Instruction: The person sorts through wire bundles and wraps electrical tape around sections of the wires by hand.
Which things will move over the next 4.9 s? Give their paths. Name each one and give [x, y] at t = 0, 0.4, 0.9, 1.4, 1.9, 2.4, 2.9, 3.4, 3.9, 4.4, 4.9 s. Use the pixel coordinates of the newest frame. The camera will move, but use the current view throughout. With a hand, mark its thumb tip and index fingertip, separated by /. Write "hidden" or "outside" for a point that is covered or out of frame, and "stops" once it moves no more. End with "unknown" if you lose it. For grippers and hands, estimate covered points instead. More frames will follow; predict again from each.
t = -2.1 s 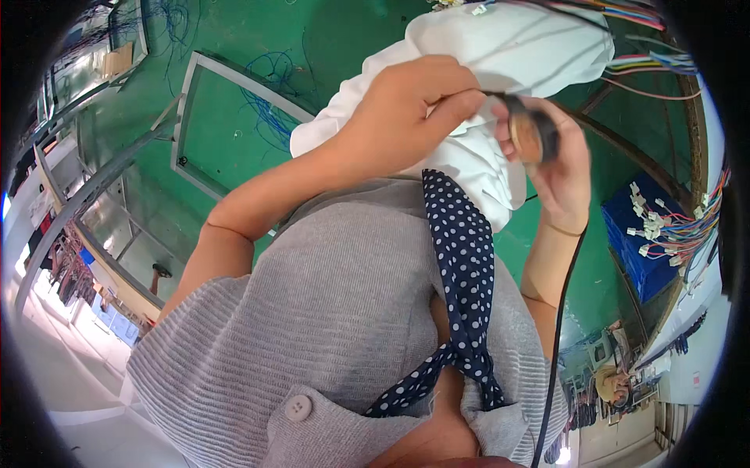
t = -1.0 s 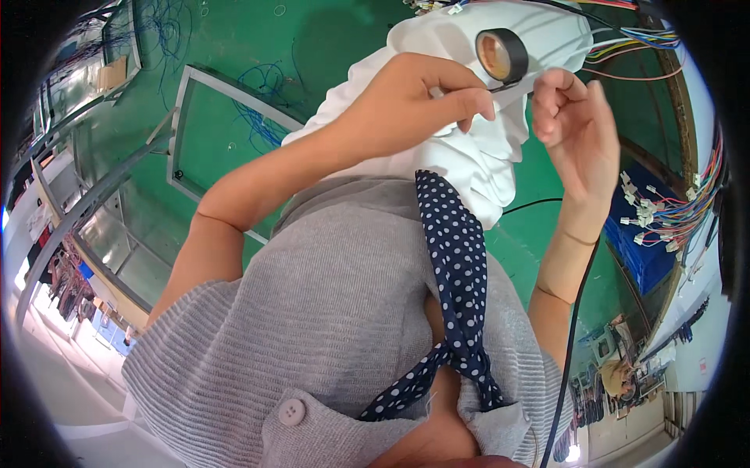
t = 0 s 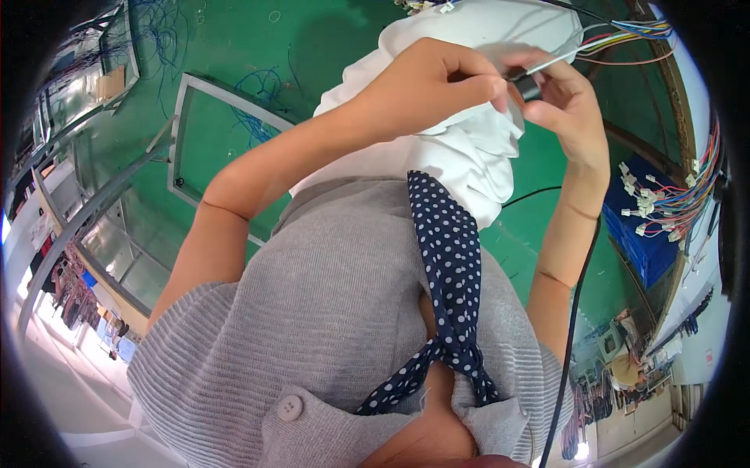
black electrical tape roll: [525, 85] [517, 65] [538, 80] [559, 96] [579, 113] [539, 105] [489, 100] [479, 85] [451, 71] [426, 60] [415, 62]
black-sleeved multicolored wire harness: [588, 43] [601, 42] [593, 29] [591, 16] [626, 55] [613, 39] [569, 27] [562, 24] [582, 34] [551, 16] [532, 25]
left hand: [495, 88]/[498, 99] [500, 111]/[497, 125] [459, 97]/[451, 88] [395, 7]/outside [520, 120]/[530, 77] [460, 138]/[419, 178] [425, 111]/[438, 94] [414, 107]/[432, 78] [421, 62]/[425, 32] [387, 67]/[389, 53] [393, 74]/[393, 68]
right hand: [525, 111]/[510, 61] [493, 66]/[493, 50] [540, 143]/[532, 149] [578, 74]/[565, 74] [599, 83]/[565, 68] [581, 149]/[558, 151] [450, 77]/[474, 90] [440, 56]/[464, 74] [499, 82]/[488, 98] [413, 90]/[419, 45] [411, 96]/[408, 42]

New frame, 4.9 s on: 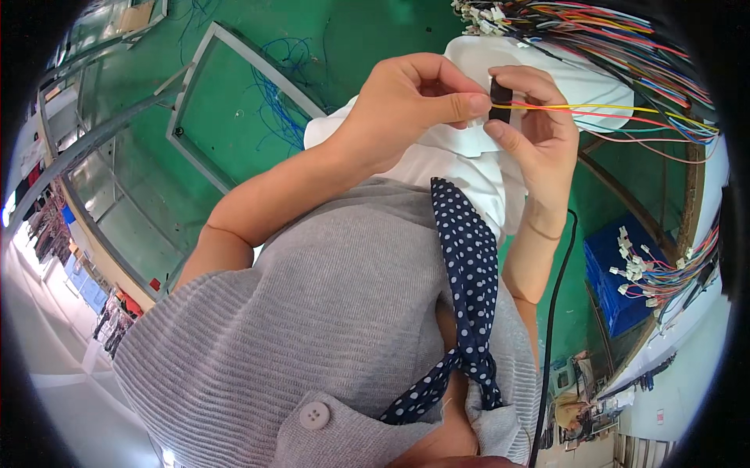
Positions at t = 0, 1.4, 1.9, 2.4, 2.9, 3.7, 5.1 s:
black electrical tape roll: [500, 101] [513, 84] [529, 140] [537, 142] [551, 121] [563, 141] [655, 331]
black-sleeved multicolored wire harness: [615, 117] [628, 124] [623, 126] [641, 141] [644, 131] [646, 122] [636, 133]
left hand: [480, 105]/[477, 97] [498, 103]/[491, 137] [493, 108]/[476, 152] [519, 129]/[507, 163] [522, 150]/[511, 157] [534, 136]/[519, 144] [514, 183]/[517, 145]
right hand: [484, 129]/[502, 80] [558, 182]/[537, 79] [525, 156]/[516, 117] [557, 151]/[547, 96] [631, 161]/[589, 115] [650, 156]/[584, 116] [672, 340]/[661, 340]

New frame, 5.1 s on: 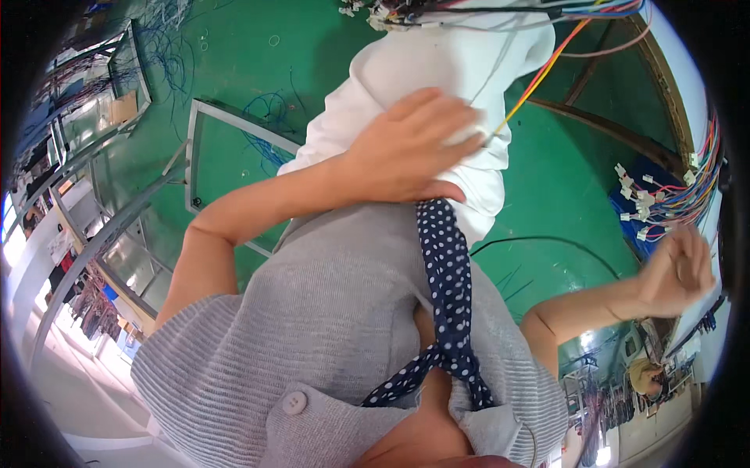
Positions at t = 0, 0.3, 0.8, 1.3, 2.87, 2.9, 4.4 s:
black electrical tape roll: [686, 271] [609, 184] [458, 141] [397, 124] [421, 107] [419, 101] [456, 80]
black-sleeved multicolored wire harness: [562, 49] [567, 39] [543, 34] [495, 51] [523, 51] [519, 48] [547, 41]
left hand: [454, 165]/[442, 126] [457, 51]/[453, 26] [399, 161]/[394, 175] [408, 185]/[383, 165] [395, 143]/[406, 137] [395, 143]/[408, 137] [417, 157]/[407, 168]
right hand: [707, 276]/[696, 280] [655, 173]/[610, 177] [454, 159]/[454, 119] [402, 161]/[383, 101] [556, 89]/[444, 95] [542, 90]/[445, 87] [571, 67]/[491, 74]

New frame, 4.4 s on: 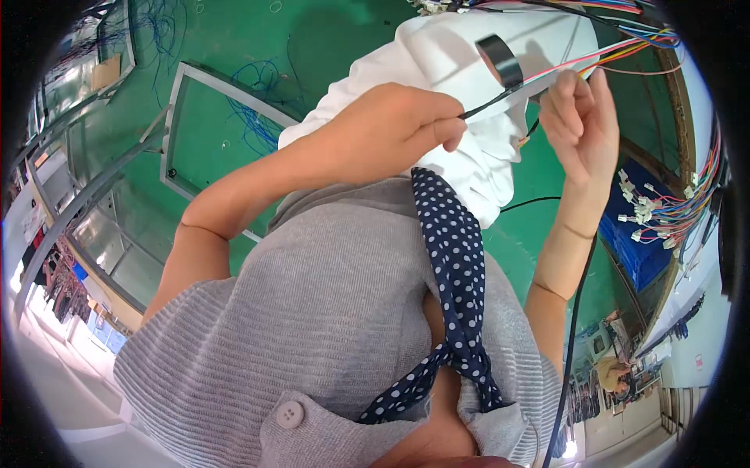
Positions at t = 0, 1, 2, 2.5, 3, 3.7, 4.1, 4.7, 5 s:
black electrical tape roll: [499, 62] [503, 69] [545, 104] [525, 96] [521, 171] hidden hidden hidden hidden
black-sleeved multicolored wire harness: [609, 51] [614, 54] [611, 54] [616, 56] [607, 75] [641, 44] stops
black-sleeved multicolored wire harness: hidden hidden hidden hidden hidden hidden [684, 90] [655, 140] [659, 133]
left hand: [455, 132]/[438, 143] [469, 145]/[433, 150] [451, 124]/[423, 123] [430, 109]/[402, 125] [414, 129]/[390, 136] [508, 33]/outside [674, 121]/[668, 123] [582, 162]/[601, 131] [686, 130]/[677, 135]
right hand: [613, 77]/[536, 64] [528, 54]/[512, 10] [537, 116]/[523, 82] [515, 86]/[508, 79] [506, 147]/[517, 156] [683, 163]/[683, 171] [610, 196]/[618, 205] [650, 235]/[657, 196] [650, 216]/[670, 168]

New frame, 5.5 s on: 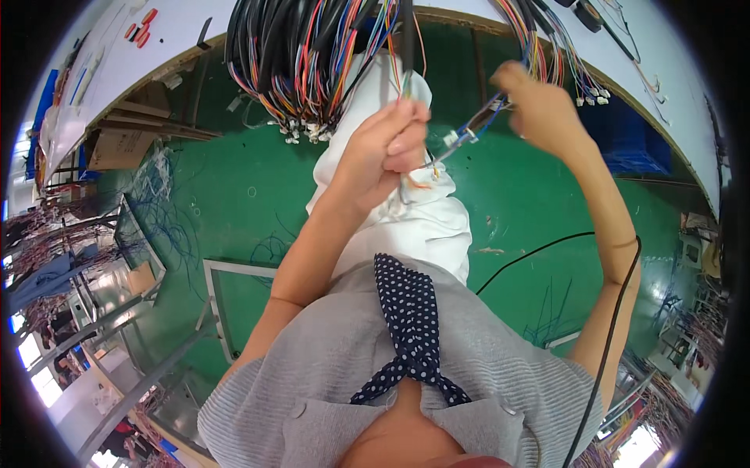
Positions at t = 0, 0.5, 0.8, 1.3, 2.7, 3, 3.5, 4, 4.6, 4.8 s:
black electrical tape roll: hidden hidden hidden hidden [348, 144] [328, 194] [326, 195] [326, 169] [324, 190] [325, 193]
black-sleeved multicolored wire harness: [407, 94] [410, 72] [389, 79] [382, 131] [330, 156] [360, 133] [359, 117] [308, 166] [338, 129] [340, 128]
left hand: [403, 98]/[419, 115] [368, 32]/[396, 40] [347, 25]/[376, 32] [369, 185]/[371, 214] [305, 208]/[294, 184] [299, 213]/[295, 211] [299, 215]/[292, 222] [275, 207]/[273, 199] [300, 217]/[297, 213] [304, 212]/[299, 207]
right hand: [520, 110]/[500, 85] [496, 109]/[492, 100] [520, 150]/[506, 134] [409, 61]/[384, 55] [332, 156]/[347, 152] [323, 190]/[314, 185] [318, 184]/[303, 182] [309, 175]/[298, 156] [305, 194]/[301, 186] [307, 198]/[305, 194]

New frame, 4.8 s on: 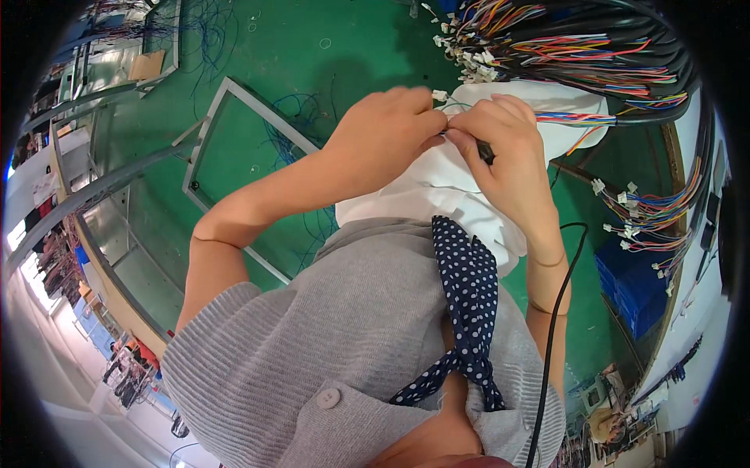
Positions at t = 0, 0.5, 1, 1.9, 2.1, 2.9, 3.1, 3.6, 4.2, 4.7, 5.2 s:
black electrical tape roll: [484, 151] [521, 161] [536, 127] [518, 146] [515, 148] [484, 141] [479, 138] [457, 145] [460, 117] [460, 128] [454, 116]
black-sleeved multicolored wire harness: [554, 119] [591, 140] [603, 137] [584, 144] [581, 142] [546, 106] [550, 114] [541, 107] [539, 110] [537, 113] [545, 122]
left hand: [432, 138]/[432, 129] [486, 150]/[470, 133] [494, 86]/[491, 103] [483, 141]/[476, 128] [481, 136]/[475, 125] [445, 99]/[453, 84] [457, 124]/[461, 108] [444, 127]/[452, 114] [444, 138]/[440, 115] [445, 136]/[440, 122] [449, 121]/[439, 127]
right hand: [457, 135]/[460, 130] [495, 132]/[490, 119] [499, 99]/[499, 92] [480, 141]/[486, 114] [474, 142]/[484, 121] [474, 165]/[477, 109] [469, 164]/[470, 110] [450, 171]/[462, 124] [457, 147]/[460, 99] [457, 160]/[461, 107] [448, 150]/[459, 129]

